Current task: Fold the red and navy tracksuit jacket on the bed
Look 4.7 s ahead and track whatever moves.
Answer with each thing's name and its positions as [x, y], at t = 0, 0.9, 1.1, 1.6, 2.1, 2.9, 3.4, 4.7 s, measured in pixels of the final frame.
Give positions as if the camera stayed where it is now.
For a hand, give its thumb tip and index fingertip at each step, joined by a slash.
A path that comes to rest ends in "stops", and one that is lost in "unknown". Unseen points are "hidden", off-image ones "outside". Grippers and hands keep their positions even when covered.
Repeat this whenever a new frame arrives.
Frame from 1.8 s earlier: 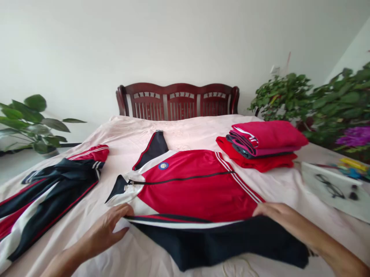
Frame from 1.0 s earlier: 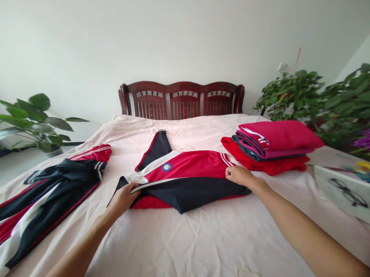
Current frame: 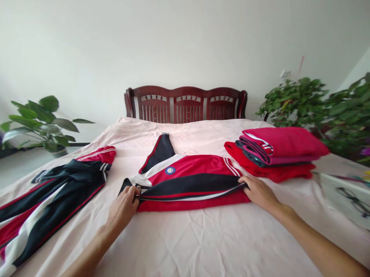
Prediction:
red and navy tracksuit jacket: [188, 183] [192, 183] [192, 182] [191, 187] [190, 189] [193, 189] [194, 193] [188, 193]
left hand: [136, 197]/[139, 193] [152, 187]/[159, 181] [143, 185]/[148, 182] [128, 208]/[132, 211] [136, 205]/[138, 202] [143, 203]/[140, 211] [140, 214]/[136, 220] [122, 216]/[121, 219]
right hand: [249, 186]/[239, 182] [247, 186]/[235, 185] [250, 184]/[239, 179] [257, 204]/[242, 193] [253, 183]/[250, 184] [251, 181]/[248, 180] [252, 191]/[253, 192] [217, 192]/[214, 185]

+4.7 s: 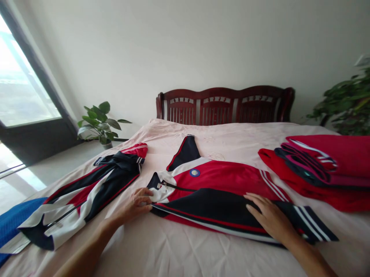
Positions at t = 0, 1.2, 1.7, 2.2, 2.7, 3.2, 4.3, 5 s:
red and navy tracksuit jacket: [214, 199] [222, 205] [223, 203] [222, 198] [222, 198] [219, 195] [216, 192] [215, 191]
right hand: [249, 205]/[244, 196] [287, 217]/[275, 209] [295, 219]/[280, 208] [300, 221]/[284, 210] [303, 222]/[287, 212] [264, 176]/[259, 174] [259, 180]/[250, 181] [211, 171]/[210, 172]

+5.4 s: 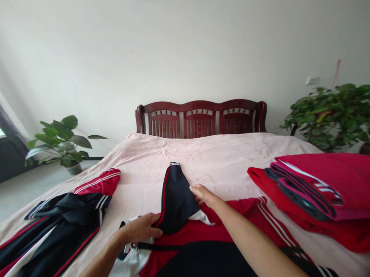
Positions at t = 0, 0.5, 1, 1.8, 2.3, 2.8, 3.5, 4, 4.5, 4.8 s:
red and navy tracksuit jacket: [205, 245] [204, 248] [206, 262] [203, 254] [205, 257] [209, 257] [209, 259] [209, 262] [209, 257] [215, 267]
left hand: [161, 234]/[160, 235] [156, 235]/[154, 238] [154, 239]/[148, 239] [156, 236]/[149, 239] [159, 225]/[153, 232] [154, 228]/[156, 229] [153, 225]/[157, 225] unknown
right hand: [189, 189]/[188, 192] [208, 188]/[201, 189] [242, 194]/[232, 190] [227, 197]/[214, 182] [270, 227]/[258, 224] [266, 205]/[263, 202] [263, 207]/[251, 190] [277, 220]/[260, 213] [246, 221]/[239, 206] [224, 250]/[212, 229]

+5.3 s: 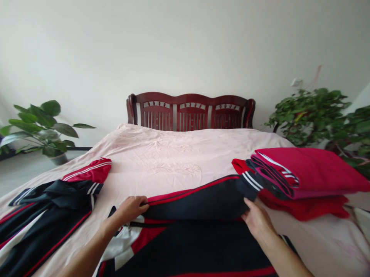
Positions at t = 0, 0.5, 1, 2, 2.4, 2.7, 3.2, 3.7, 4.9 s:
left hand: [146, 205]/[145, 209] [145, 201]/[144, 207] [166, 218]/[169, 204] [176, 230]/[174, 208] [175, 229]/[172, 209] [175, 228]/[170, 208] [172, 224]/[165, 206] [149, 209]/[146, 195] [240, 230]/[232, 206]
right hand: [241, 199]/[241, 196] [247, 198]/[249, 195] [224, 199]/[221, 187] [236, 200]/[237, 189] [237, 202]/[239, 191] [237, 201]/[239, 190] [237, 201]/[239, 190] [237, 202]/[240, 191] [252, 200]/[247, 201]

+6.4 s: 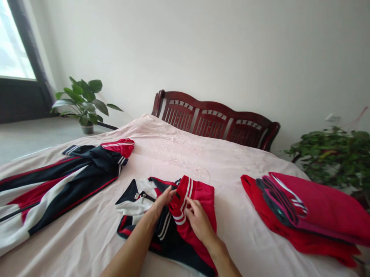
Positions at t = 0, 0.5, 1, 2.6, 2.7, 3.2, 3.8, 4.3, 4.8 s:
red and navy tracksuit jacket: [176, 215] [175, 216] [176, 213] [167, 206] [155, 201] [140, 201] [142, 204] [140, 206] [134, 205]
left hand: [180, 192]/[177, 184] [168, 201]/[169, 193] [158, 207]/[167, 196] [165, 211]/[172, 198] [136, 203]/[154, 194] [115, 209]/[122, 187] [141, 198]/[144, 185] [140, 237]/[150, 208] [123, 229]/[134, 221]
right hand: [187, 208]/[184, 196] [187, 235]/[182, 218] [188, 242]/[181, 226] unknown

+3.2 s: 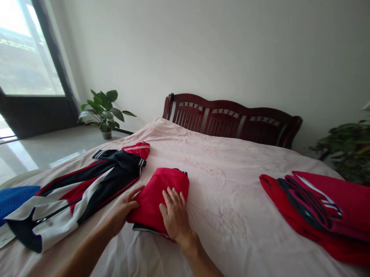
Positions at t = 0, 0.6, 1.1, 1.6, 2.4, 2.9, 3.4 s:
red and navy tracksuit jacket: [161, 200] [163, 203] [161, 204] [157, 202] [156, 207] [154, 208] [152, 205]
left hand: [142, 206]/[145, 187] [162, 197]/[163, 185] [165, 233]/[172, 206] [150, 224]/[159, 218] [150, 210]/[161, 205] [165, 209]/[171, 195] [159, 203]/[164, 192]
right hand: [161, 204]/[163, 191] [180, 202]/[171, 196] [178, 175]/[181, 169] [180, 173]/[179, 179] [184, 178]/[183, 168] [190, 193]/[192, 187] [171, 192]/[170, 189]

